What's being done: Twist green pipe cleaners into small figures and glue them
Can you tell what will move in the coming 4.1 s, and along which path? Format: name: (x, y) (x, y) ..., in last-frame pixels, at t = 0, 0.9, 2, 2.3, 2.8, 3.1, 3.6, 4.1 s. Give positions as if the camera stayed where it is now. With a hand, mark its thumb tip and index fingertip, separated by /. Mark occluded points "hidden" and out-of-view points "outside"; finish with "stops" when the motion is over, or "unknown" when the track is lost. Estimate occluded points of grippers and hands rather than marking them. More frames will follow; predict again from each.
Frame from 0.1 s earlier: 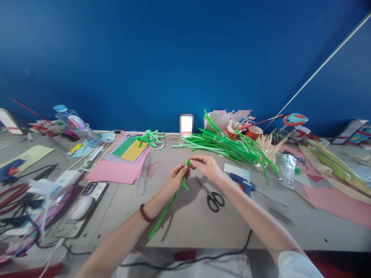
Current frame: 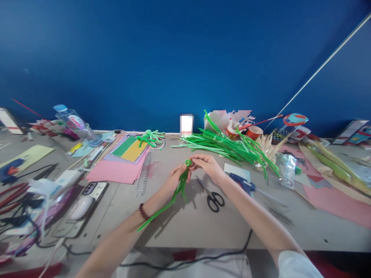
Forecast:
left hand: (188, 166)/(190, 176) (190, 167)/(190, 176) (190, 167)/(191, 173) (191, 167)/(191, 175) (186, 164)/(188, 168) (187, 165)/(188, 170) stops

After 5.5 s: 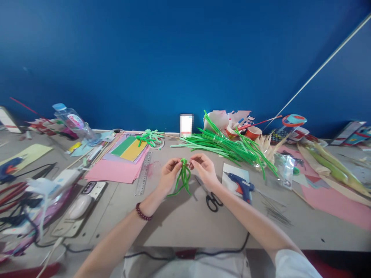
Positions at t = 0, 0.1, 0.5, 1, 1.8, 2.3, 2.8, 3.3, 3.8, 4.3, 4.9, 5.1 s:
green pipe cleaner figure: (184, 175) (184, 175) (183, 177) (182, 177) (183, 179) (185, 175) (183, 164) (184, 167) (187, 163) stops
right hand: (192, 162)/(191, 161) (189, 163)/(189, 163) (188, 164)/(188, 164) (189, 164)/(188, 164) (190, 161)/(189, 164) (190, 163)/(191, 166) (191, 162)/(189, 161) (190, 167)/(186, 169) (192, 164)/(187, 164) stops

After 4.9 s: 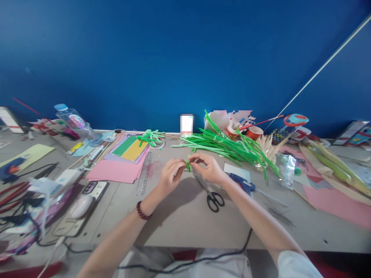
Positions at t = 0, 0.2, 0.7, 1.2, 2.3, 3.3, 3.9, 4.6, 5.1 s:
green pipe cleaner figure: (188, 165) (188, 166) (187, 163) (186, 164) (186, 164) (186, 167) (190, 172) (182, 181) (186, 182)

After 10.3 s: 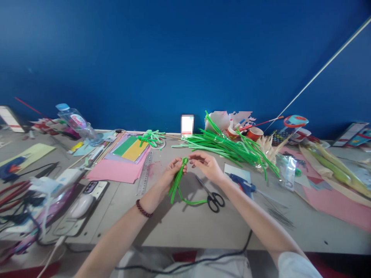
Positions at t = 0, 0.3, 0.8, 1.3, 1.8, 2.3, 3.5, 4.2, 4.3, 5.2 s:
green pipe cleaner figure: (179, 176) (181, 178) (189, 179) (186, 172) (185, 169) (184, 168) (180, 172) stops
left hand: (184, 164)/(182, 162) (186, 165)/(185, 166) (192, 171)/(191, 168) (186, 164)/(185, 160) (187, 165)/(185, 164) stops
right hand: (193, 161)/(189, 158) (190, 165)/(190, 161) (192, 162)/(194, 161) (189, 165)/(189, 163) (191, 164)/(189, 165) (190, 165)/(188, 164) (214, 159)/(210, 160) (252, 209)/(250, 201) (252, 210)/(251, 202) (195, 160)/(190, 158)

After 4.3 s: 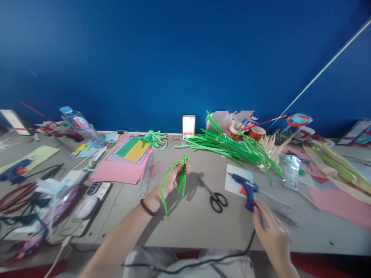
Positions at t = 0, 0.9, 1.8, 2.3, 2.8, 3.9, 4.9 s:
green pipe cleaner figure: (183, 173) (183, 175) (187, 175) (188, 167) (188, 163) (184, 174) (183, 174)
left hand: (185, 164)/(187, 162) (187, 165)/(187, 165) (191, 169)/(185, 170) (187, 166)/(184, 167) (186, 168)/(188, 170) (189, 166)/(186, 167) (188, 166)/(185, 166)
right hand: (255, 210)/(254, 202) (197, 161)/(193, 159) (194, 166)/(190, 167) (193, 162)/(191, 160) (192, 166)/(191, 168) (192, 162)/(189, 159) (190, 163)/(191, 164)

